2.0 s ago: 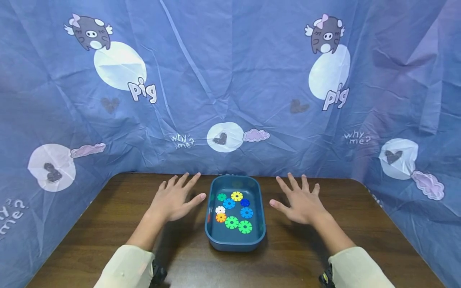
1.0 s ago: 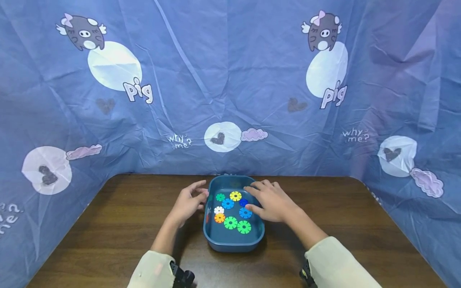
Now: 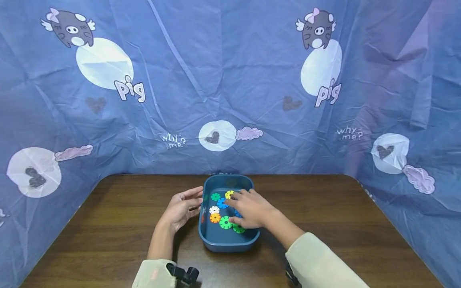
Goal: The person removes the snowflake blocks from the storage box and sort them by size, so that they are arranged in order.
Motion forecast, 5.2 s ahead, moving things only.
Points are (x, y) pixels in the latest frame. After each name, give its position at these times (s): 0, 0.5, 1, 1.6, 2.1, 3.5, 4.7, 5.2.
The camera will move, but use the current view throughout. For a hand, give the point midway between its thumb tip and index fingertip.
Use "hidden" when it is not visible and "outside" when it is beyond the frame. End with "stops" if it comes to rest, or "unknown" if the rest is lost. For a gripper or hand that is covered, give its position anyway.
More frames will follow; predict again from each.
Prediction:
large green snowflake block: (225, 222) (225, 222) (225, 221) (225, 220) (224, 219) (236, 187) (261, 178) (262, 183)
right hand: (225, 208) (219, 215) (217, 219) (219, 218) (220, 215) (234, 181) (260, 174) (261, 179)

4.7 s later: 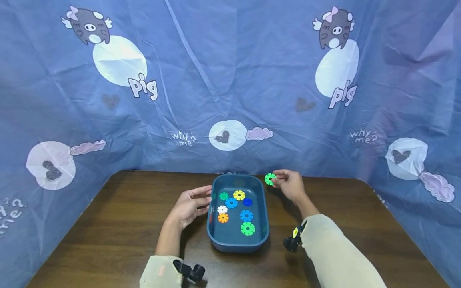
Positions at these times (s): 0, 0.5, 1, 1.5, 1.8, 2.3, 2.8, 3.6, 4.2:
right hand: (269, 175) (269, 180) (269, 179) (271, 177) (266, 169) (248, 169) (234, 185) (230, 197) (227, 199)

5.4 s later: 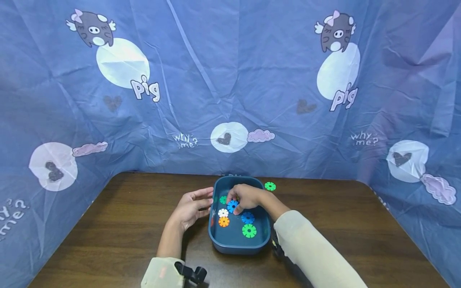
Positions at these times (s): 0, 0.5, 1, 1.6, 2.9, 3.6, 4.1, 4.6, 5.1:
blue snowflake block: (233, 206) (231, 208) (227, 203) (235, 188) (274, 176) (282, 184) stops
right hand: (228, 206) (226, 202) (224, 197) (233, 182) (272, 171) (281, 180) stops

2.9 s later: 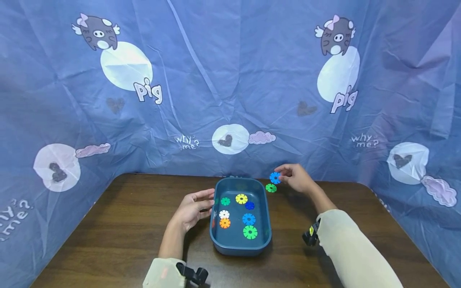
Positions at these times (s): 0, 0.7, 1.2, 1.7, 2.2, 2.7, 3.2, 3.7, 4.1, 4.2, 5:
blue snowflake block: (275, 178) (283, 186) stops
yellow snowflake block: (241, 198) (241, 198) (241, 198) (241, 198) (241, 198) (241, 198) (241, 198) (241, 198) (241, 200) (239, 202) (232, 214)
right hand: (273, 173) (282, 182) (281, 183) (281, 183) (282, 182) (271, 173) (248, 180) (236, 196) (231, 203) (230, 205) (224, 217)

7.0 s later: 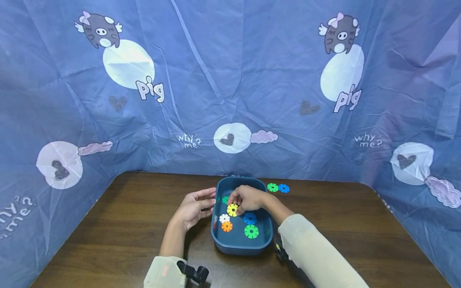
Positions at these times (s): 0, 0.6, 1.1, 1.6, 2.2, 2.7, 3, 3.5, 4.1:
yellow snowflake block: (233, 210) (233, 209) (232, 210) (236, 200) (259, 182) (280, 179) (290, 182) (296, 186) (295, 188)
right hand: (230, 207) (230, 205) (230, 203) (234, 193) (256, 177) (278, 175) (287, 177) (294, 182) (294, 184)

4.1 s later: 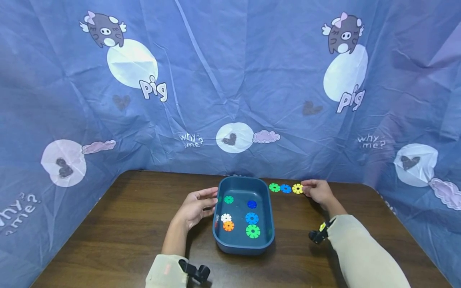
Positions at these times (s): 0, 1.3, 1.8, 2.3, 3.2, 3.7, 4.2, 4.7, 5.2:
large green snowflake block: (253, 231) (253, 231) (253, 231) (253, 231) (253, 231) (246, 230) (239, 230) stops
right hand: (296, 185) (297, 183) (286, 174) (263, 181) (243, 217) (239, 219) (232, 218) (243, 216) (238, 214)

